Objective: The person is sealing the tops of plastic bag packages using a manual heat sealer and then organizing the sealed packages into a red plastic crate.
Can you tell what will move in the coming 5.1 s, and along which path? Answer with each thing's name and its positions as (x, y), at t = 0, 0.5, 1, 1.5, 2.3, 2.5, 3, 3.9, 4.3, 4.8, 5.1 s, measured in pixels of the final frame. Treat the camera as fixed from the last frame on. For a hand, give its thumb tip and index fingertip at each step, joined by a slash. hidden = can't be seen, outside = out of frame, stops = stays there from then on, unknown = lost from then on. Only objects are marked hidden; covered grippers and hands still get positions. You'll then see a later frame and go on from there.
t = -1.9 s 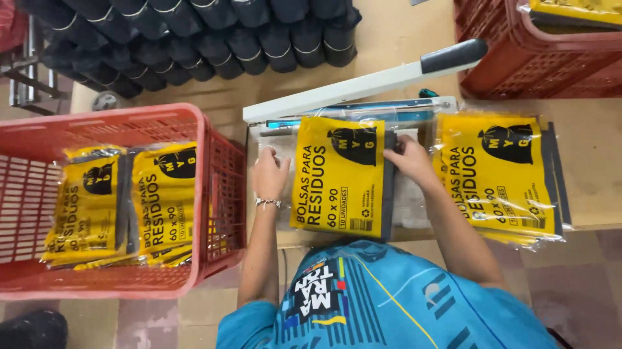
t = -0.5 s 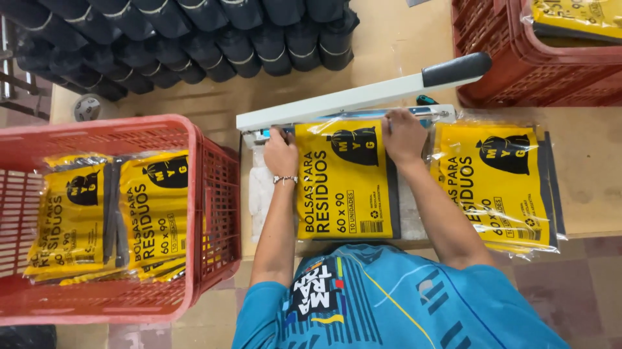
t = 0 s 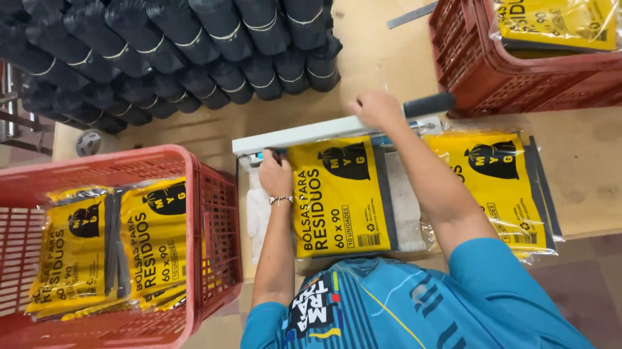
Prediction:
yellow garbage bag package: (340, 196) (341, 199) (342, 196) (342, 196) (356, 200) (378, 215) (488, 191) (511, 188) (508, 196) (608, 177) outside
stack of yellow garbage bag packages: (491, 194) (491, 194) (491, 194) (491, 194) (491, 194) (491, 194) (491, 194) (458, 196) (456, 202) (524, 185) outside
left hand: (281, 156)/(277, 159) (285, 158)/(277, 155) (314, 185)/(295, 181) (329, 185)/(304, 187) (330, 197)/(324, 216) (357, 212)/(343, 239) (453, 174)/(448, 172) (489, 185)/(479, 190) (493, 202)/(481, 204) (600, 181)/(568, 166) outside
right hand: (352, 105)/(360, 108) (353, 110)/(358, 114) (351, 110)/(358, 114) (351, 108)/(360, 115) (375, 186)/(390, 167) (389, 196)/(407, 172) (522, 193)/(537, 174) (558, 195)/(539, 195) (559, 206)/(533, 206) outside outside

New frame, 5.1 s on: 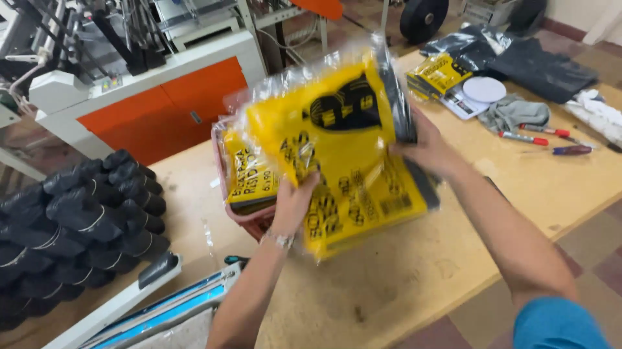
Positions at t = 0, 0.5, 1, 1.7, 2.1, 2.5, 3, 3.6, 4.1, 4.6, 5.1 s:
yellow garbage bag package: (340, 155) (359, 117) (358, 116) hidden hidden hidden hidden hidden hidden hidden hidden
stack of yellow garbage bag packages: (342, 159) (365, 128) (365, 124) hidden hidden hidden hidden hidden hidden hidden hidden
left hand: (318, 178)/(311, 165) (346, 129)/(336, 132) (342, 150)/(327, 145) outside outside outside outside outside outside outside outside
right hand: (381, 154)/(397, 108) (377, 115)/(388, 110) (387, 119)/(389, 106) outside outside outside outside outside outside outside outside

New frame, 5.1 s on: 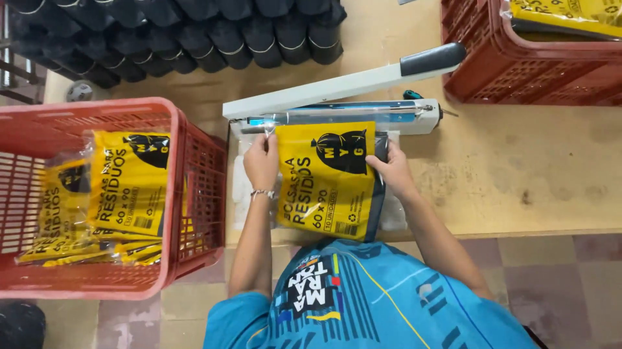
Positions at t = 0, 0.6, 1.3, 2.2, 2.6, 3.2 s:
white heat sealer lever with black grip: (343, 84) (343, 84) (328, 102) (328, 102) (329, 102) (336, 105)
yellow garbage bag package: (328, 179) (329, 174) (331, 176) (323, 183) (324, 183) (468, 177)
left hand: (274, 137)/(272, 145) (275, 122)/(272, 129) (272, 123)/(269, 129) (278, 129)/(272, 131) (279, 127)/(273, 130) (216, 204)/(206, 191)
right hand: (363, 157)/(369, 143) (369, 110)/(377, 114) (331, 83)/(347, 87) (339, 75)/(354, 92) (339, 75)/(354, 92) (332, 85)/(351, 90)

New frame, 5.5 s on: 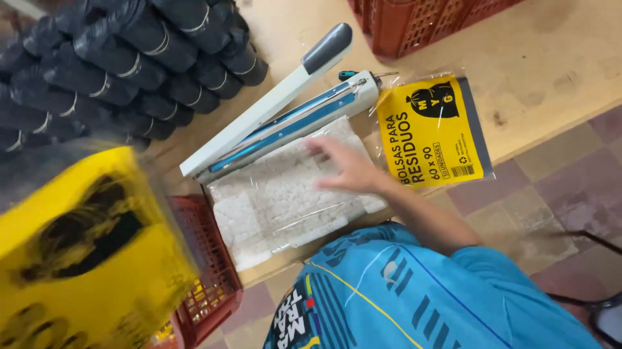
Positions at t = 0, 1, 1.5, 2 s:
white heat sealer lever with black grip: (269, 103) (269, 103) (269, 103) (270, 118)
yellow garbage bag package: (87, 252) (292, 194) (289, 188) (285, 194)
left hand: (95, 293)/(92, 292) (228, 172)/(230, 176) (231, 164)/(234, 171) (231, 165)/(232, 173)
right hand: (314, 190)/(306, 142) (308, 123)/(315, 123) (302, 115)/(309, 116) (256, 102)/(275, 98)

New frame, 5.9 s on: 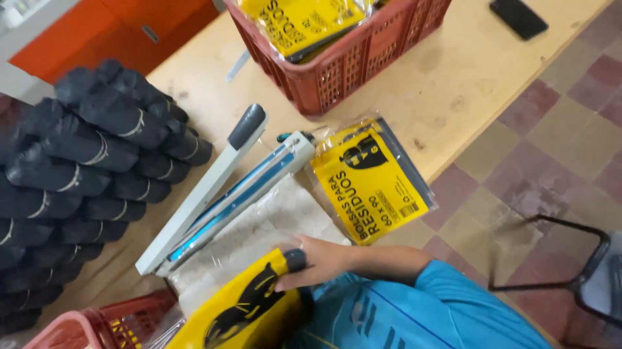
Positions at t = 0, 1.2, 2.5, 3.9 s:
white heat sealer lever with black grip: (202, 191) (202, 191) (222, 197) (226, 194)
yellow garbage bag package: (238, 308) (280, 249) (272, 243) (269, 241)
right hand: (278, 285)/(255, 265) (272, 182)/(274, 174) (213, 179)/(229, 173) (214, 180)/(231, 173)

